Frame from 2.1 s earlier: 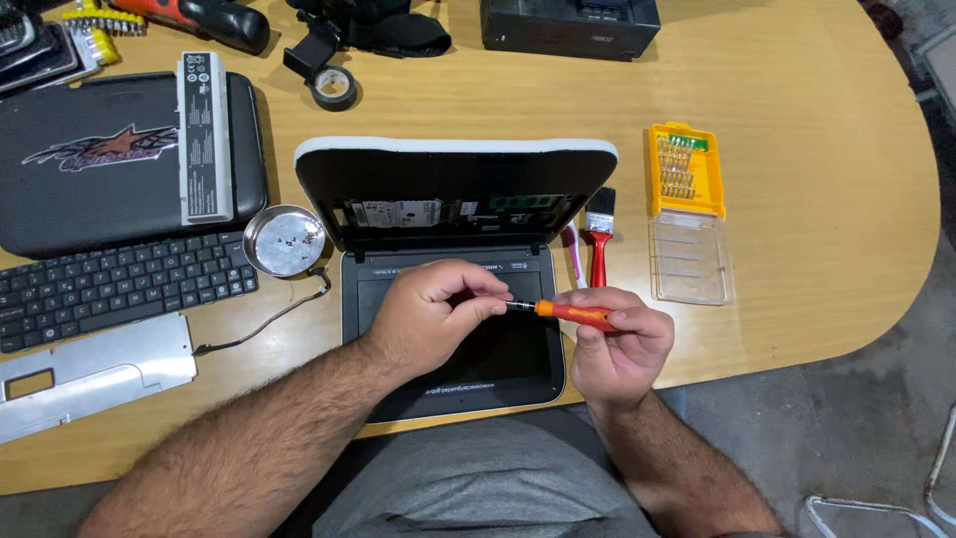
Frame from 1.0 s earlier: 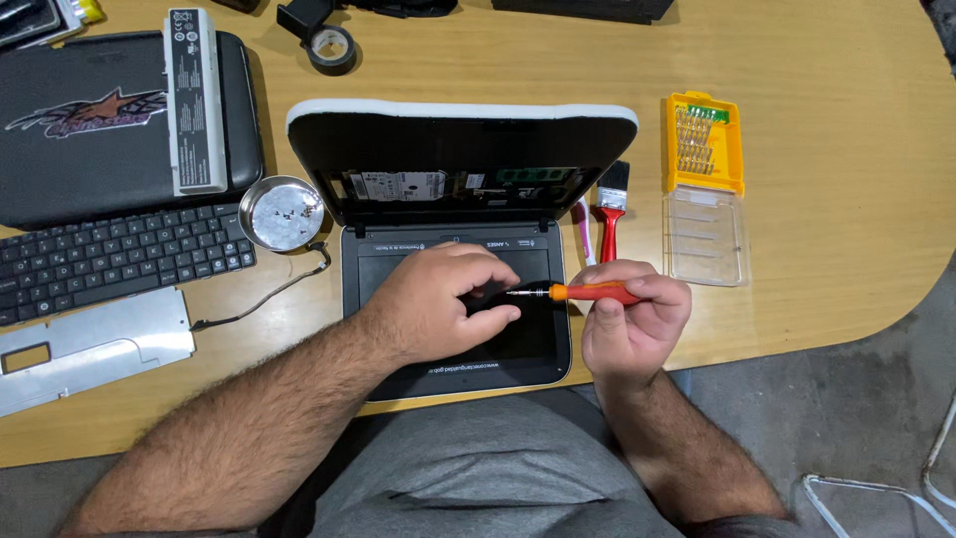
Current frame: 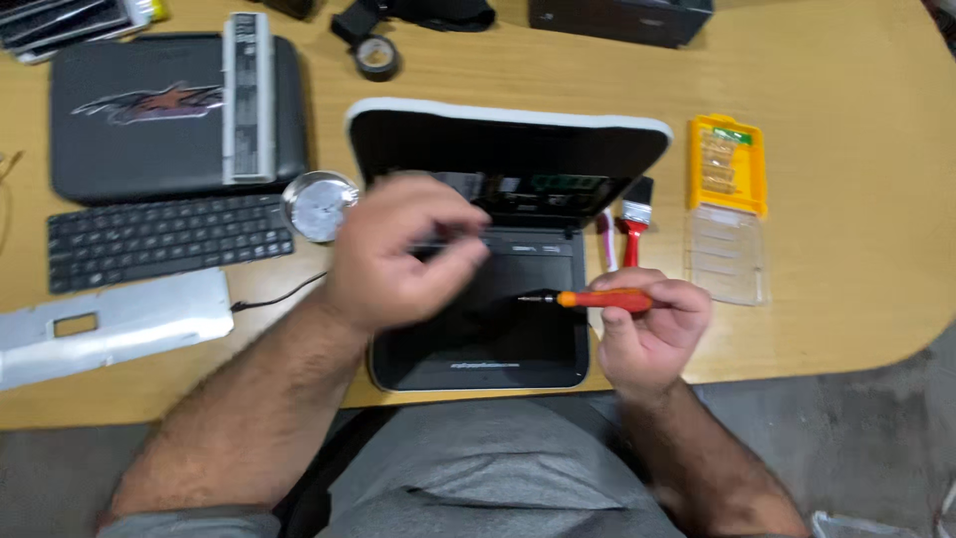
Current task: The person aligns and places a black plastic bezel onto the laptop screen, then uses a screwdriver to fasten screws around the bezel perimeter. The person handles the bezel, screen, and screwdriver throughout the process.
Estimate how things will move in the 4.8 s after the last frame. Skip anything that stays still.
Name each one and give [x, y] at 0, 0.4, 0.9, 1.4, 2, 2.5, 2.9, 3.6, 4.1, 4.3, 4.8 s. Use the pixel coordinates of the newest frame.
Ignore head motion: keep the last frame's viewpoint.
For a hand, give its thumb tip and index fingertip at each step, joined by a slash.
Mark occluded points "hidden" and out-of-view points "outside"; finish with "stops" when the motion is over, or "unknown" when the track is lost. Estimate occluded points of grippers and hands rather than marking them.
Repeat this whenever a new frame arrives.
red and orange screwdriver: [589, 299] [460, 243] [414, 219] [406, 220] [390, 221] [390, 223] [390, 229] [386, 221] [389, 220] [394, 223] [381, 227]
left hand: [482, 241]/[486, 222] [351, 220]/[354, 215] [371, 248]/[374, 236] [372, 252]/[370, 240] [376, 242]/[379, 230] [409, 233]/[402, 222] [413, 253]/[405, 218] [341, 193]/[352, 190] [340, 196]/[342, 194] [346, 203]/[347, 204] [353, 215]/[365, 215]
right hand: [613, 313]/[653, 294] [465, 269]/[513, 237] [412, 231]/[430, 209] [404, 231]/[422, 207] [394, 227]/[395, 210] [386, 230]/[392, 229] [385, 235]/[395, 226] [384, 222]/[388, 215] [390, 225]/[394, 214] [393, 229]/[402, 224] [378, 237]/[382, 230]

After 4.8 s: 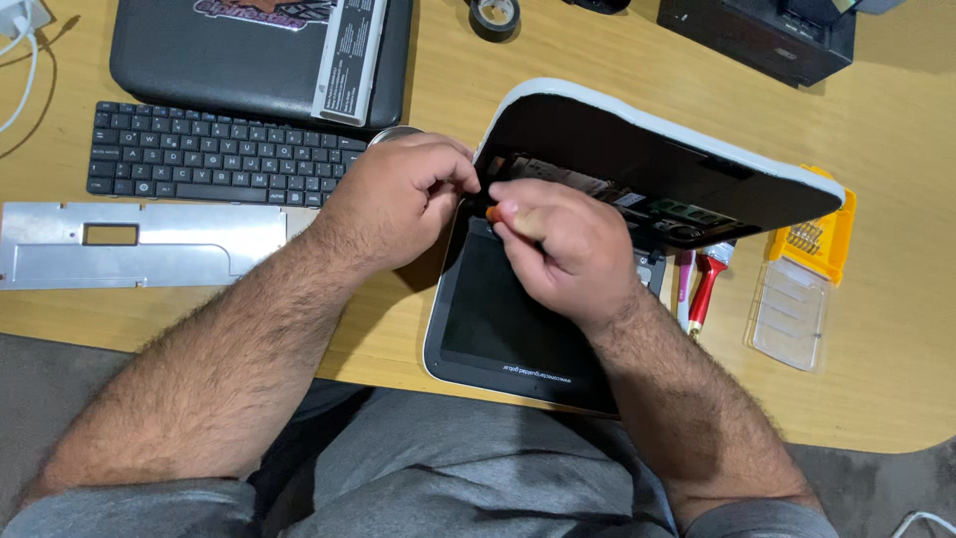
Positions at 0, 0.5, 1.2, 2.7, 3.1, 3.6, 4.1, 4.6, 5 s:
red and orange screwdriver: [496, 214] [511, 203] [503, 209] [502, 206] [491, 209] [500, 200] [505, 206] [577, 234] outside
left hand: [453, 187]/[468, 192] [464, 196]/[469, 194] [479, 143]/[483, 135] [477, 163]/[471, 154] [474, 165]/[473, 152] [474, 164]/[473, 152] [473, 161]/[478, 143] [466, 172]/[461, 151] [472, 175]/[453, 130]
right hand: [490, 223]/[496, 217] [500, 206]/[517, 194] [498, 214]/[506, 205] [497, 212]/[513, 203] [490, 213]/[500, 212] [495, 206]/[514, 199] [490, 204]/[507, 199] [565, 257]/[579, 241] outside

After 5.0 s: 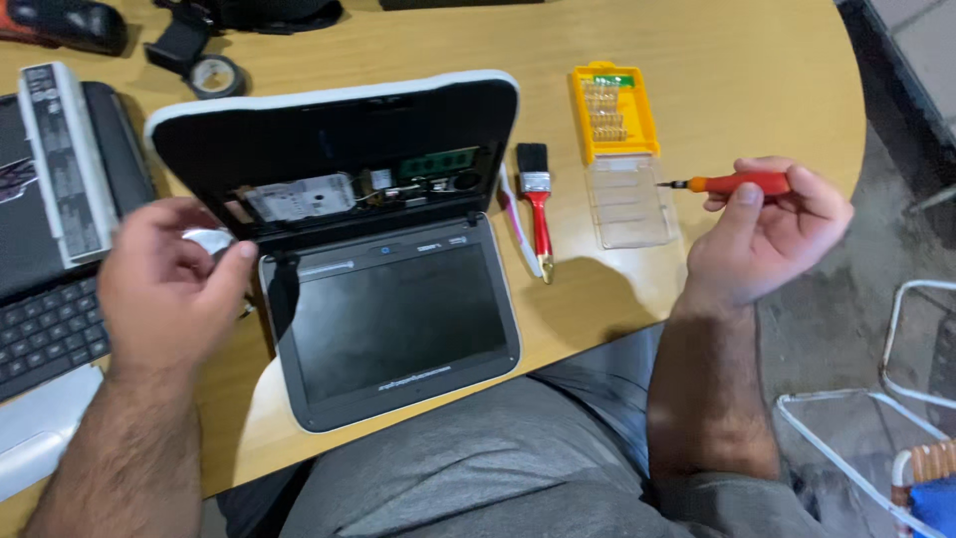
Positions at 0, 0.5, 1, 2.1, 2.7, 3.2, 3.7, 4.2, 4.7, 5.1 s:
red and orange screwdriver: [724, 184] [706, 189] [697, 188] [706, 199] [473, 245] [463, 250] [459, 252] [447, 264] [442, 267] [438, 272]
left hand: [244, 242]/[199, 213] [432, 348]/[433, 324] [428, 306]/[428, 306] [427, 316]/[430, 299] [419, 303]/[420, 265] [416, 295]/[420, 271] [413, 287]/[418, 289] [408, 291]/[410, 293] [410, 295]/[413, 296] [410, 299]/[410, 301]
right hand: [759, 184]/[796, 181] [720, 180]/[739, 169] [711, 175]/[730, 165] [736, 198]/[769, 189] [510, 241]/[538, 211] [497, 236]/[521, 213] [485, 242]/[510, 217] [456, 268]/[484, 239] [448, 273]/[465, 240] [452, 274]/[459, 246]

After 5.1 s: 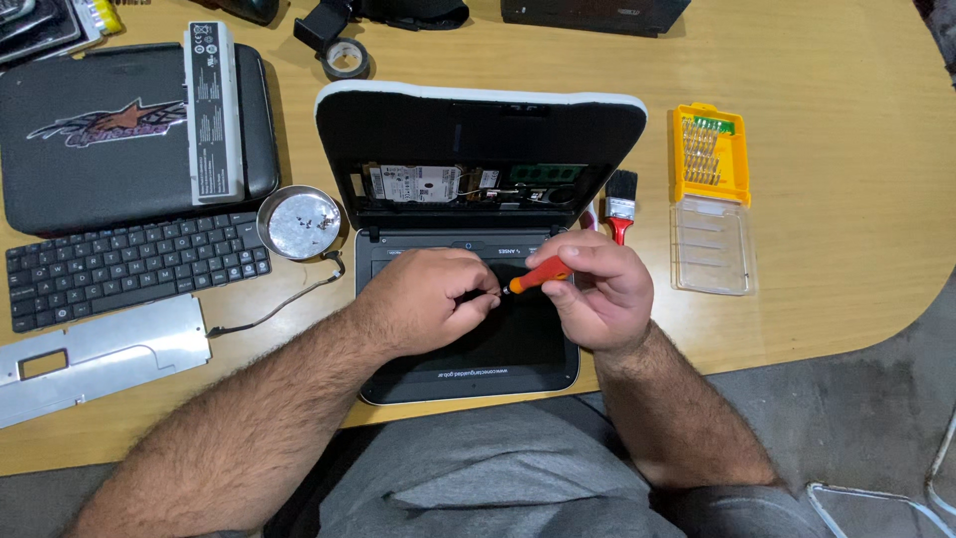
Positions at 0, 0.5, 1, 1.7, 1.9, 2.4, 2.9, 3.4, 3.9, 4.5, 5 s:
red and orange screwdriver: [535, 276] [537, 277] [618, 227] [581, 226] [579, 227] [572, 234] [569, 232] [574, 227] stops
right hand: [547, 282]/[562, 257] [547, 286]/[564, 260] [629, 228]/[671, 205] [586, 226]/[611, 202] [582, 226]/[606, 203] [576, 233]/[592, 225] [583, 225]/[589, 229] [567, 226]/[595, 222] [571, 218]/[592, 208] [565, 226]/[591, 224] [567, 224]/[598, 220]

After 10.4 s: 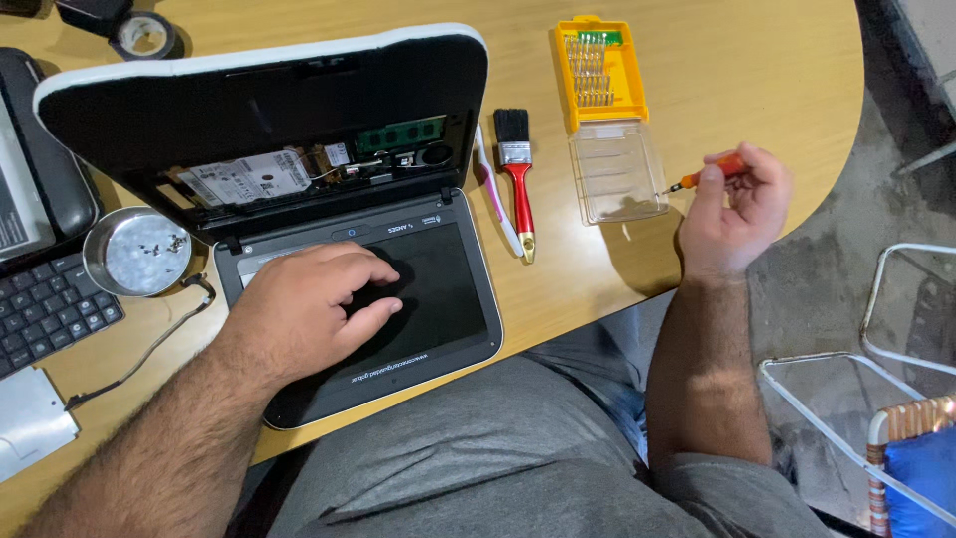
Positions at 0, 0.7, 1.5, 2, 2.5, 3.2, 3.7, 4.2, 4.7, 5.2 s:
red and orange screwdriver: [707, 173] [553, 226] [448, 250] [442, 256] [433, 271] [418, 278] [247, 424] [235, 450] stops
left hand: [394, 304]/[392, 278] [403, 311]/[406, 275] [394, 292]/[403, 285] [394, 300]/[395, 296] [397, 304]/[394, 300] [334, 292]/[327, 257] [213, 428]/[213, 420] [245, 427]/[244, 427] stops
right hand: [718, 168]/[744, 153] [591, 220]/[627, 186] [478, 239]/[505, 205] [466, 250]/[494, 214] [445, 278]/[468, 239] [432, 282]/[457, 245] [269, 433]/[247, 422] [251, 456]/[225, 453] [250, 454]/[225, 447] [252, 453]/[230, 448]

